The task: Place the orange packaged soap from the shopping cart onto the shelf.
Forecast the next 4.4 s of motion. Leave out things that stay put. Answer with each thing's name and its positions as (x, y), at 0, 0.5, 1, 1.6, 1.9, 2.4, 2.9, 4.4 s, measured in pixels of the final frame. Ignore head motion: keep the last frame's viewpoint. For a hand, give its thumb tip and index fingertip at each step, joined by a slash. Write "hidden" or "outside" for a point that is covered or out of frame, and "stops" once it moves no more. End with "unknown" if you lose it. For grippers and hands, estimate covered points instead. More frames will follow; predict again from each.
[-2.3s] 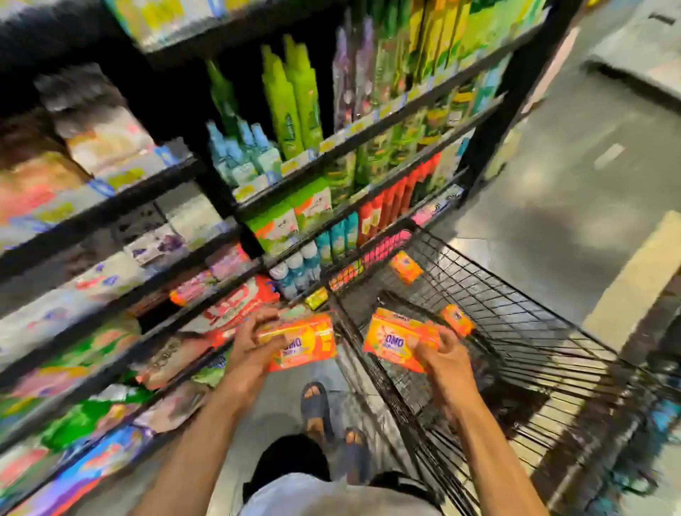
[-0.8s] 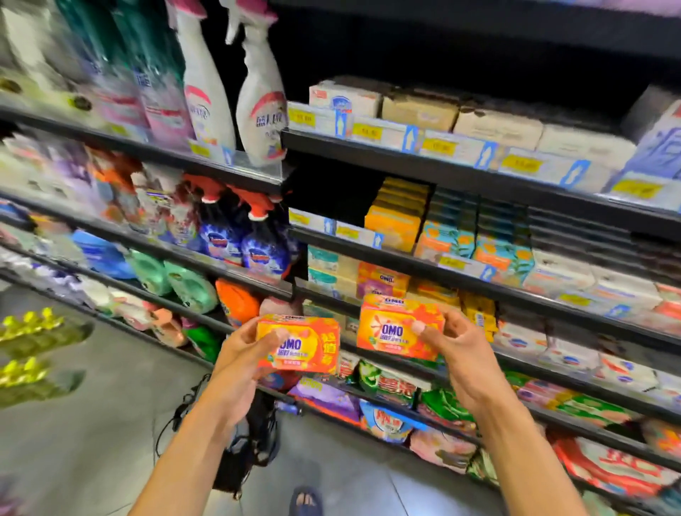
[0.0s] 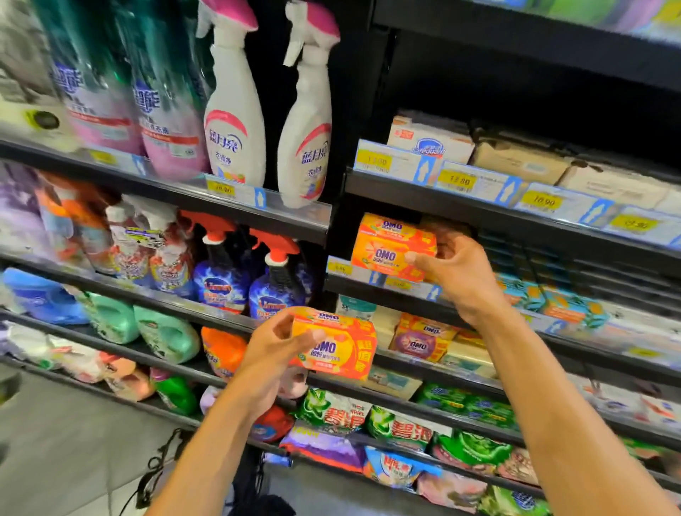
orange OMO soap pack: (393, 249) (371, 227) (374, 224) (363, 243) (363, 243) (363, 243) (363, 243) hidden
orange OMO soap pack: (332, 345) (319, 330) (324, 320) (344, 305) (368, 294) (387, 252) (378, 238) (427, 247)
left hand: (328, 335)/(321, 318) (310, 322)/(308, 302) (315, 315)/(313, 293) (338, 298)/(329, 271) (360, 288)/(350, 254) (358, 321)/(374, 294) (359, 318)/(379, 291) (550, 465)/(568, 435)
right hand: (403, 254)/(418, 232) (388, 233)/(397, 216) (395, 224)/(399, 210) (381, 261)/(377, 233) (379, 298)/(370, 261) (395, 253)/(393, 227) (382, 242)/(379, 218) outside

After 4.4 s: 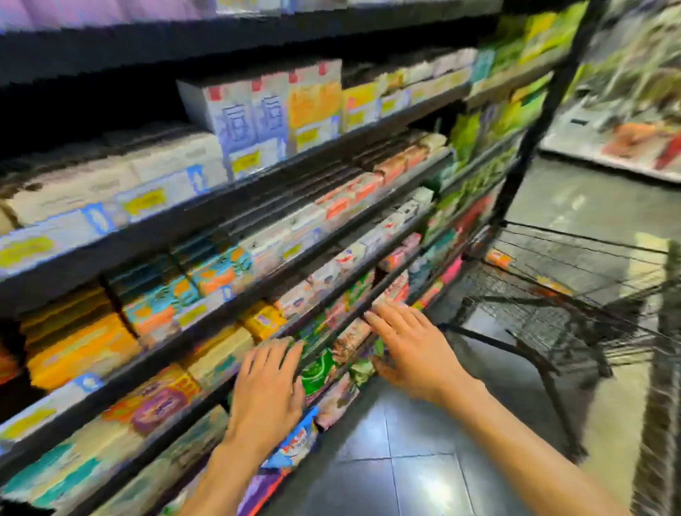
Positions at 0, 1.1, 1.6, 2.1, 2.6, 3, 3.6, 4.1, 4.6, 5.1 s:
orange OMO soap pack: (498, 259) (498, 259) (498, 259) (498, 259) (502, 261) (504, 266) (532, 236) (520, 245) (469, 339) outside
orange OMO soap pack: (553, 287) (553, 287) (553, 287) (553, 287) (548, 285) (547, 287) (578, 257) (558, 243) (487, 286) (425, 413)
left hand: (298, 390)/(297, 354) (535, 246)/(535, 235) (544, 234)/(541, 230) (519, 251)/(514, 248) (497, 267)/(504, 256) (500, 268)/(504, 259) (540, 227)/(527, 231) (531, 237)/(504, 245) (475, 341)/(453, 340) outside
right hand: (371, 360)/(370, 320) (577, 270)/(598, 264) (586, 257)/(595, 259) (558, 276)/(563, 274) (546, 294)/(554, 284) (546, 293)/(552, 289) (582, 259)/(584, 258) (573, 238)/(556, 246) (495, 283)/(480, 273) (433, 400)/(397, 381)

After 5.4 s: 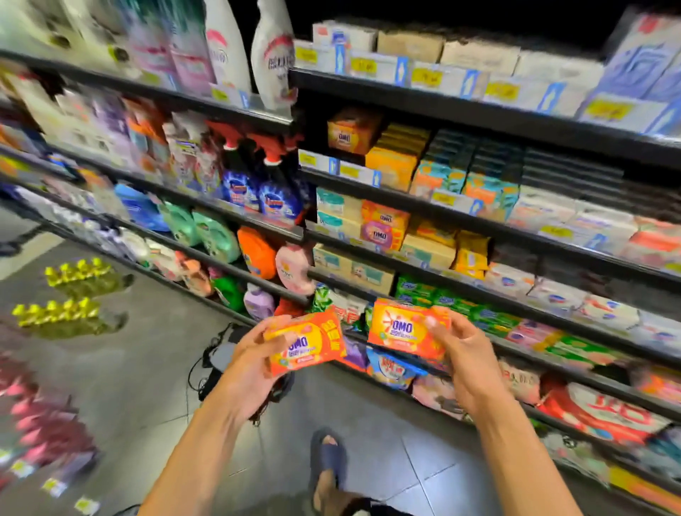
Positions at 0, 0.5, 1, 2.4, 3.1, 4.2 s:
orange OMO soap pack: (305, 342) (281, 233) (272, 200) (287, 191) (293, 184) (329, 136)
orange OMO soap pack: (409, 330) (354, 194) (321, 135) (333, 143) (334, 144) (289, 107)
left hand: (301, 344)/(297, 324) (276, 229)/(275, 224) (264, 190)/(272, 185) (277, 183)/(288, 175) (282, 175)/(294, 166) (294, 170)/(301, 161)
right hand: (426, 323)/(427, 312) (370, 199)/(379, 185) (335, 136)/(357, 114) (344, 140)/(352, 123) (345, 142)/(349, 123) (334, 133)/(343, 117)

